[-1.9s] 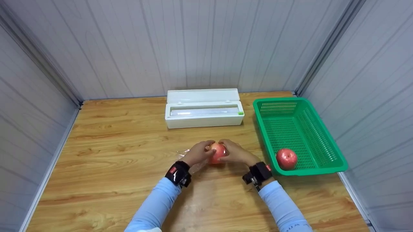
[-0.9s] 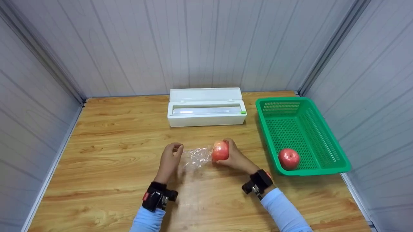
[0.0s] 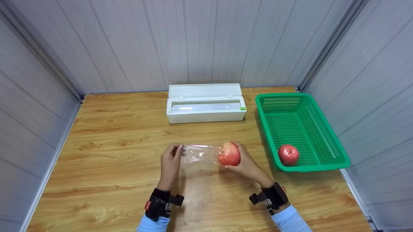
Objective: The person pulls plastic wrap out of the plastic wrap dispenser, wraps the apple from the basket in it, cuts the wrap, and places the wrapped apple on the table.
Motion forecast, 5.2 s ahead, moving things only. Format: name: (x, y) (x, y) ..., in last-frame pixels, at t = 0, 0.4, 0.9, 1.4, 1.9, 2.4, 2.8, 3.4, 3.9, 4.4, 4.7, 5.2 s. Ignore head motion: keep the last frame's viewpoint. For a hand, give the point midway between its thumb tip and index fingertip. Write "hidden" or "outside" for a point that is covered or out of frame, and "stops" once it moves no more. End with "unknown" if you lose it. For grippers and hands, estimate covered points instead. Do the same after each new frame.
red-yellow apple: (229, 155) (231, 158) (234, 154) (232, 160) (229, 162) (229, 163) (224, 164) (217, 166) (223, 162) (220, 163) (217, 166) (215, 169)
clear plastic wrap sheet: (203, 154) (200, 156) (205, 149) (203, 156) (205, 162) (206, 163) (206, 164) (208, 167) (209, 162) (216, 162) (216, 166) (215, 167)
left hand: (182, 145) (176, 143) (187, 156) (179, 144) (186, 148) (183, 149) (192, 148) (197, 152) (192, 150) (207, 153) (209, 154) (210, 158)
right hand: (225, 153) (227, 157) (231, 152) (228, 159) (225, 162) (225, 163) (221, 163) (215, 165) (221, 162) (217, 163) (213, 166) (212, 168)

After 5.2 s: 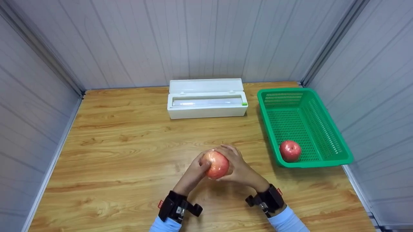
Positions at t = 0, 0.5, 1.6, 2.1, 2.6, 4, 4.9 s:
red-yellow apple: (216, 164) (205, 158) (214, 161) (212, 157) (222, 159) (232, 157) (265, 141)
clear plastic wrap sheet: (216, 163) (207, 156) (215, 159) (212, 156) (221, 157) (231, 156) (264, 140)
left hand: (211, 154) (196, 148) (207, 151) (208, 150) (214, 147) (230, 156) (257, 139)
right hand: (213, 163) (223, 152) (222, 155) (224, 149) (221, 150) (232, 145) (271, 135)

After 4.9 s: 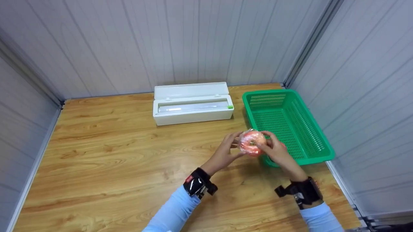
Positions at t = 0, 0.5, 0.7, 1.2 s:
red-yellow apple: (252, 143) (265, 131) (269, 127) (275, 126)
clear plastic wrap sheet: (251, 142) (264, 130) (268, 126) (273, 124)
left hand: (244, 141) (256, 129) (259, 124) (266, 123)
right hand: (257, 136) (267, 124) (271, 120) (275, 118)

